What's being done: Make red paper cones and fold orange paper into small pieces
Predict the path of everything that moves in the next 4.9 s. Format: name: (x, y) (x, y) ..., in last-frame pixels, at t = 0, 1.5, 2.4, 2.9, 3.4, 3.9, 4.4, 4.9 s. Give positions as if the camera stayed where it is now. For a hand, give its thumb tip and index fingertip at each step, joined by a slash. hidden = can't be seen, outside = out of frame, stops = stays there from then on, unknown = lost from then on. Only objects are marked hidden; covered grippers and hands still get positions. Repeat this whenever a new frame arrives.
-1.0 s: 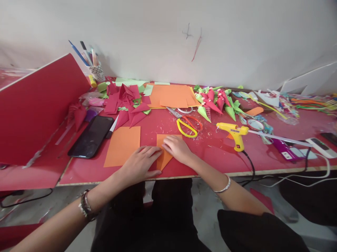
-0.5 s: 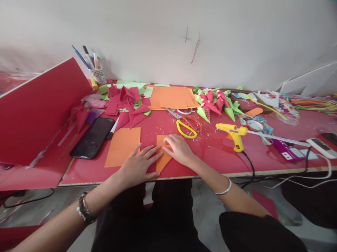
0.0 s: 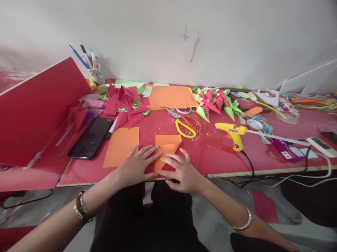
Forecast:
orange folding paper: (167, 150) (164, 147) (164, 157) (163, 153) (163, 157) (162, 154) (163, 153) (163, 158)
left hand: (158, 174)/(162, 152) (157, 153)/(160, 153) (155, 171)/(157, 165) (154, 160)/(145, 163) (147, 164)/(152, 164) (155, 165)/(152, 165) (152, 158)/(145, 163) (151, 166)/(157, 164)
right hand: (166, 181)/(158, 174) (174, 154)/(170, 142) (171, 166)/(167, 163) (166, 158)/(167, 156) (168, 164)/(165, 163) (169, 163)/(166, 163) (166, 158)/(167, 156) (170, 164)/(164, 163)

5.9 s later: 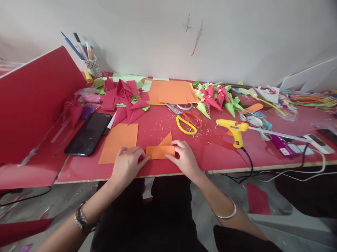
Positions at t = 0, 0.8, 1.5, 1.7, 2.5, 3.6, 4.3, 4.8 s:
orange folding paper: (162, 149) (161, 150) (161, 150) (161, 149) (162, 150) (176, 156) (165, 158) (162, 149)
left hand: (148, 156)/(142, 160) (164, 180)/(166, 161) (148, 179)/(148, 162) (161, 186)/(162, 162) (149, 179)/(151, 162) (132, 140)/(131, 146) (153, 150)/(145, 157) (158, 158)/(153, 155)
right hand: (166, 154)/(171, 156) (166, 154)/(170, 155) (166, 154)/(171, 157) (167, 154)/(170, 154) (179, 154)/(176, 145) (182, 148)/(182, 156) (176, 145)/(173, 152) (172, 148)/(164, 145)

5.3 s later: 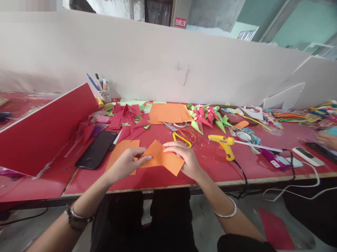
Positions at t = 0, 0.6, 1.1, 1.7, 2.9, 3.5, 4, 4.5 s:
orange folding paper: (160, 156) (155, 158) (155, 160) (152, 166) (149, 158) (145, 157) (137, 158) (138, 160)
small orange paper strip: hidden hidden hidden hidden (165, 152) (170, 148) (167, 144) (130, 112)
left hand: (151, 156)/(140, 164) (151, 159)/(144, 167) (143, 152)/(148, 153) (151, 143)/(143, 155) (144, 146)/(135, 157) (137, 146)/(128, 158) (125, 151)/(121, 161) (130, 154)/(130, 154)
right hand: (172, 155)/(164, 155) (161, 156)/(166, 160) (160, 153)/(167, 160) (162, 151)/(169, 160) (168, 149)/(175, 158) (173, 148)/(183, 156) (168, 141)/(174, 146) (133, 112)/(133, 114)

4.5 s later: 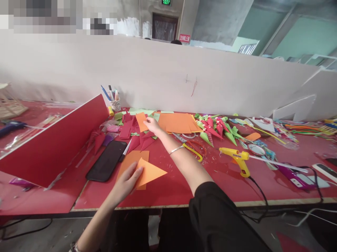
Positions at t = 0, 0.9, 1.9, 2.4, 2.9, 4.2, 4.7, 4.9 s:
orange folding paper: (149, 172) (158, 159) (168, 182) (171, 185) (170, 175) (168, 174) stops
right hand: (144, 122)/(144, 123) (166, 167)/(161, 159) (183, 182)/(174, 180) (185, 187)/(176, 183) (180, 179)/(180, 185) (177, 172)/(182, 178) stops

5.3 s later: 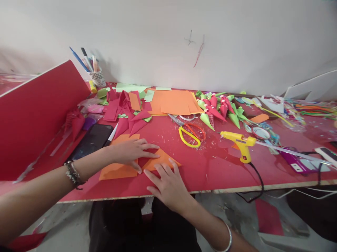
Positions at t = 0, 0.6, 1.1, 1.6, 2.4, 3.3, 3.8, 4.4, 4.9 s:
orange folding paper: (160, 160) (161, 162) (161, 162) (165, 157) (159, 169) (162, 167) (146, 158) (157, 148) (158, 136)
left hand: (143, 168)/(160, 158) (142, 169)/(160, 158) (146, 174)/(162, 158) (157, 169)/(166, 155) (154, 155)/(149, 160) (157, 159)/(147, 170) (138, 152)/(124, 166) (153, 138)/(150, 144) (152, 130)/(153, 125)
right hand: (149, 187)/(146, 171) (180, 177)/(176, 168) (179, 175)/(178, 162) (173, 165)/(168, 152) (163, 156)/(168, 164) (169, 154)/(167, 158) (193, 145)/(191, 152) (164, 147)/(160, 139) (166, 130)/(170, 141)

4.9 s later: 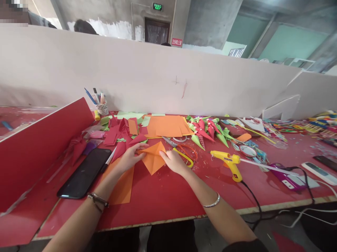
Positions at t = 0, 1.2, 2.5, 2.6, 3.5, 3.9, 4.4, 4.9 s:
orange folding paper: (153, 157) (154, 149) (153, 147) (154, 148) (157, 156) (155, 156) (156, 154) (154, 157)
left hand: (148, 152)/(149, 148) (149, 157)/(149, 156) (151, 153)/(151, 159) (152, 154)/(151, 160) (155, 161)/(156, 161) (156, 163)/(156, 164) (155, 160)/(158, 162) (159, 164)/(154, 170)
right hand: (160, 152)/(165, 162) (161, 154)/(159, 150) (159, 155)/(158, 151) (158, 156)/(155, 154) (156, 163)/(157, 165) (156, 160)/(156, 161) (157, 160)/(155, 156) (157, 159)/(161, 163)

